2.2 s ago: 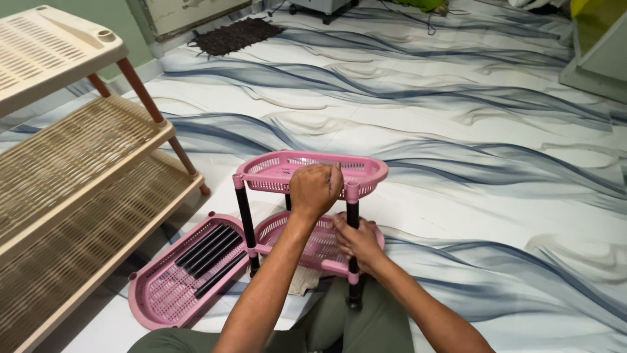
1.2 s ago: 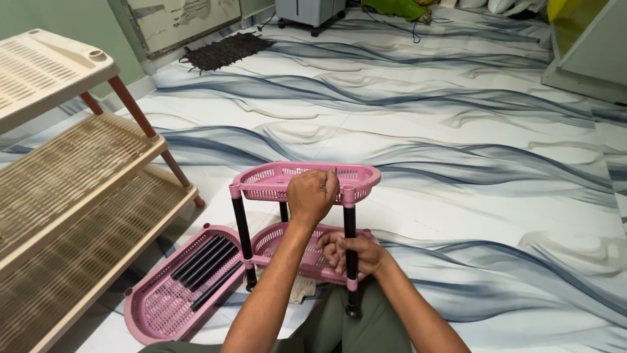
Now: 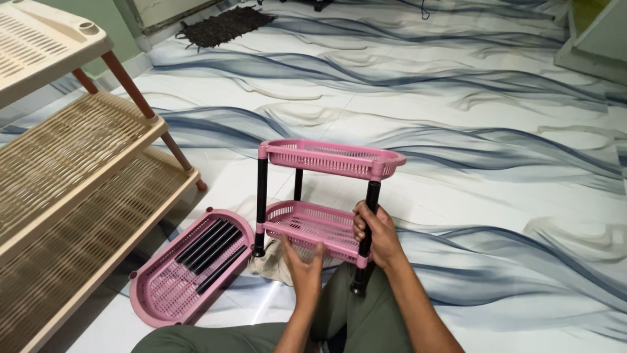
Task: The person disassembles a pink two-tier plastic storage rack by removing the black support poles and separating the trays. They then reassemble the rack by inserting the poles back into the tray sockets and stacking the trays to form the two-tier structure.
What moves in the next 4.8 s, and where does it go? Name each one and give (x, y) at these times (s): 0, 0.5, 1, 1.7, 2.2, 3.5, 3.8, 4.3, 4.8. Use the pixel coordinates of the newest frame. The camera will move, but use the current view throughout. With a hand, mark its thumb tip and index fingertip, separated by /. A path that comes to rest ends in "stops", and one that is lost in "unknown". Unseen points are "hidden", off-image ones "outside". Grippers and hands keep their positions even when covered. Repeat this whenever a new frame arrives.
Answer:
pink two-tier rack: (321, 198) (320, 197) (314, 199) (317, 197) (324, 167) (312, 177) stops
long black pole: (369, 217) (367, 215) (365, 220) (357, 222) (366, 203) (299, 214) (286, 225) (204, 257) (204, 257)
left hand: (325, 243)/(283, 227) (330, 249)/(347, 249) (351, 244)/(353, 248) (349, 240)/(351, 248) (345, 218)/(350, 223) (304, 232)/(302, 227) (246, 231)/(259, 232) (192, 239)/(196, 234) (214, 245)/(211, 227)
right hand: (362, 205)/(356, 213) (367, 203)/(356, 214) (352, 209)/(352, 213) (345, 230)/(341, 226) (358, 212)/(357, 203) (306, 229)/(307, 210) (297, 241)/(293, 227) (229, 265)/(226, 271) (216, 261)/(215, 249)

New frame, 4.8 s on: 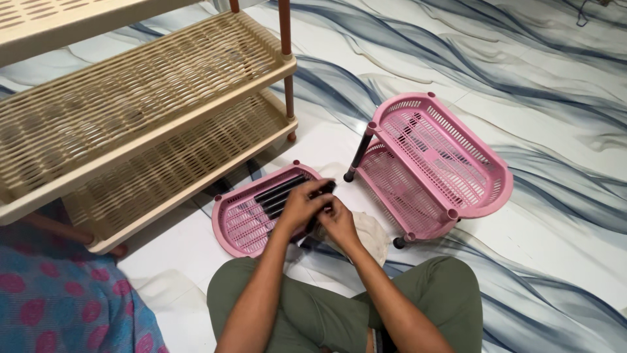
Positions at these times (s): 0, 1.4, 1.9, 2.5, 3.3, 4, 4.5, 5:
long black pole: (319, 206) (287, 226) (294, 219) (302, 224) stops
short black rack foot: (457, 216) (457, 216) (457, 216) (457, 216) (457, 216) (457, 216) (462, 223) (467, 231)
left hand: (330, 197)/(329, 180) (262, 227)/(261, 230) (266, 226)/(269, 231) (267, 212)/(265, 212) (332, 171)/(319, 166) (372, 228)/(364, 213) (381, 222)/(373, 210) (383, 222)/(375, 213)
right hand: (319, 212)/(320, 201) (313, 223)/(308, 217) (320, 225)/(311, 210) (307, 232)/(307, 218) (473, 229)/(460, 224) (485, 225)/(486, 220) (453, 220)/(456, 214) (479, 229)/(479, 226)

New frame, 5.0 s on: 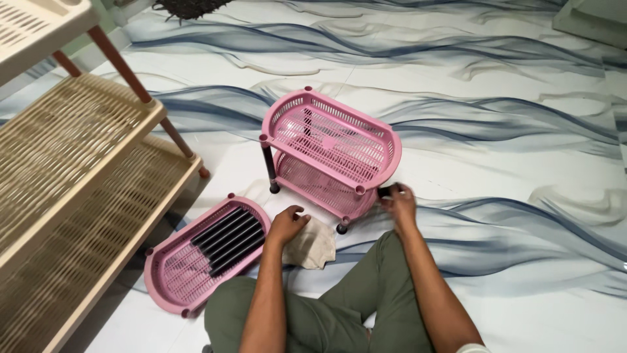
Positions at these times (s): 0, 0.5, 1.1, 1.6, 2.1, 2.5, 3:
pink two-tier rack: (328, 154) (328, 154) (328, 154) (328, 154) (328, 154) (327, 145) (361, 146)
short black rack foot: (386, 191) (256, 207) (171, 256) (163, 250) stops
left hand: (310, 215)/(301, 208) (245, 206)/(242, 200) (158, 265)/(155, 260) (176, 251)/(171, 244) (272, 168)/(250, 153) (277, 169)/(256, 150) (331, 196)/(324, 182)
right hand: (394, 185)/(395, 182) (268, 206)/(266, 200) (207, 249)/(203, 241) (235, 235)/(229, 233) (351, 189)/(334, 184) (373, 184)/(361, 181) (377, 183)/(376, 172)

